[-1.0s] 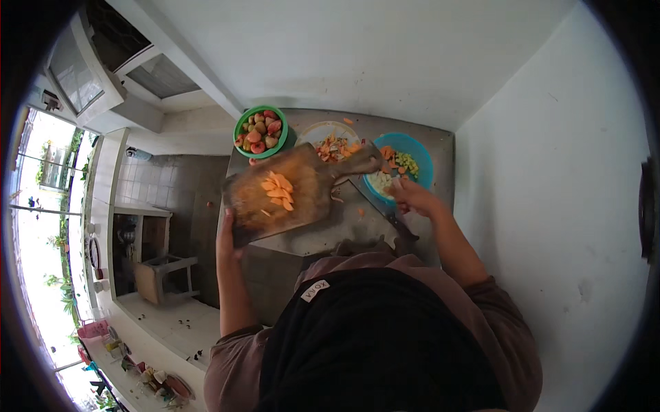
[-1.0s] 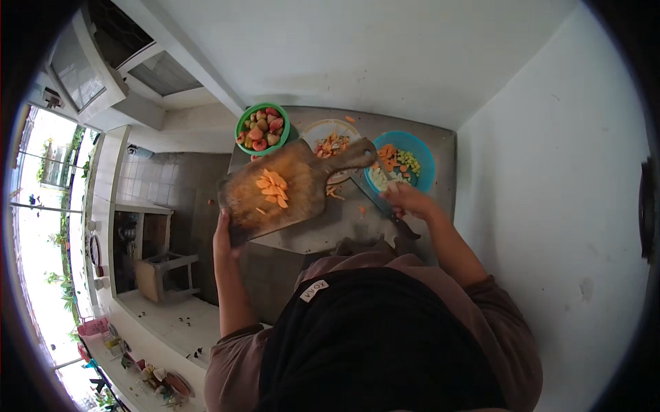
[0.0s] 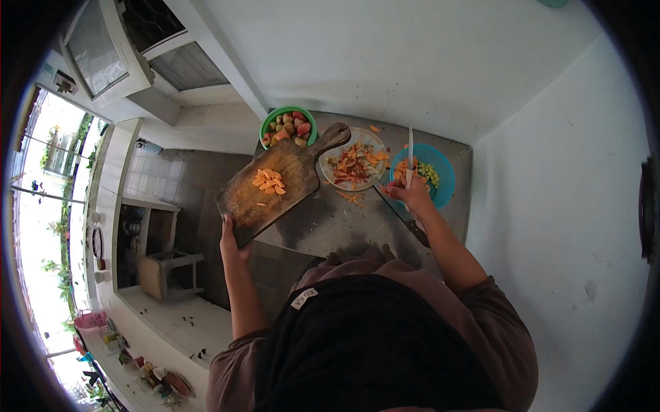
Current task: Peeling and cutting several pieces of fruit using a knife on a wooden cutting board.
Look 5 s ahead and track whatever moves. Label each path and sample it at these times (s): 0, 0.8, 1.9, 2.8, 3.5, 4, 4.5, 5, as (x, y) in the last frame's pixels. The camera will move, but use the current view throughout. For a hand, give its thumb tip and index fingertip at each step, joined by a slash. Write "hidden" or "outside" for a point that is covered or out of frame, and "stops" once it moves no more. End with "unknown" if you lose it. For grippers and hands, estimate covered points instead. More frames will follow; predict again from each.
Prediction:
wooden cutting board: (270, 187) (268, 165) (274, 164) hidden (266, 163) (262, 165) (265, 157) (266, 160)
small kitchen knife: (410, 163) hidden (410, 140) hidden hidden (375, 145) (366, 143) (385, 124)
pile of carrot slices: (269, 181) (269, 161) (273, 159) hidden (265, 159) (261, 160) (265, 152) (265, 154)
left hand: (225, 214)/(231, 209) (220, 180)/(230, 176) (224, 178)/(234, 178) unknown
right hand: (391, 186)/(405, 183) (382, 163)/(386, 162) (415, 168)/(424, 164) (394, 174)/(396, 172) (393, 171)/(394, 175) (403, 168)/(406, 164) (378, 157)/(383, 155) (399, 156)/(406, 146)

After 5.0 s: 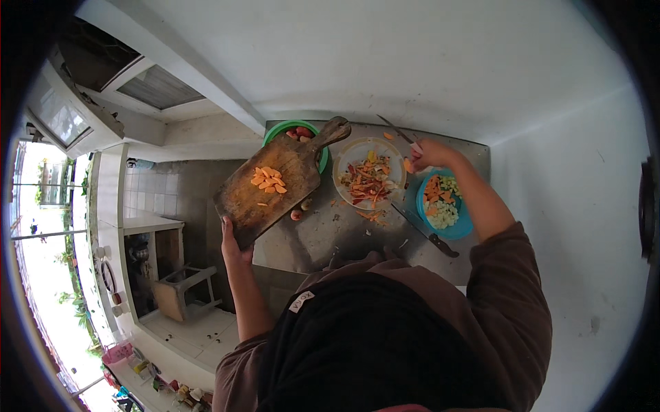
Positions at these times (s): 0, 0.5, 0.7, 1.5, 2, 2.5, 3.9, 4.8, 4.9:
wooden cutting board: (270, 185) (276, 182) (270, 192) (273, 186) (270, 200) (268, 218) (411, 222) (413, 223) (415, 226)
small kitchen knife: (399, 133) (402, 140) (403, 142) (375, 141) (386, 139) (400, 138) (453, 210) (443, 231) (448, 213)
pile of carrot slices: (268, 179) (277, 175) (270, 185) (274, 178) (272, 196) (267, 218) (435, 221) (446, 205) (446, 205)
single carrot slice: (388, 136) (388, 136) (389, 137) (393, 140) (395, 143) (409, 157) hidden hidden hidden
left hand: (225, 217)/(231, 211) (228, 210)/(233, 202) (226, 222)/(231, 213) (229, 215)/(233, 207) (224, 233)/(230, 222) (229, 256)/(232, 245) (366, 218)/(367, 209) (369, 221)/(371, 211) (373, 222)/(376, 212)
right hand: (416, 169)/(424, 157) (426, 157)/(428, 148) (424, 156)/(424, 153) (387, 141)/(388, 140) (396, 141)/(398, 139) (411, 160)/(416, 156) (462, 215)/(461, 205) (459, 235)/(458, 228) (459, 220)/(460, 214)

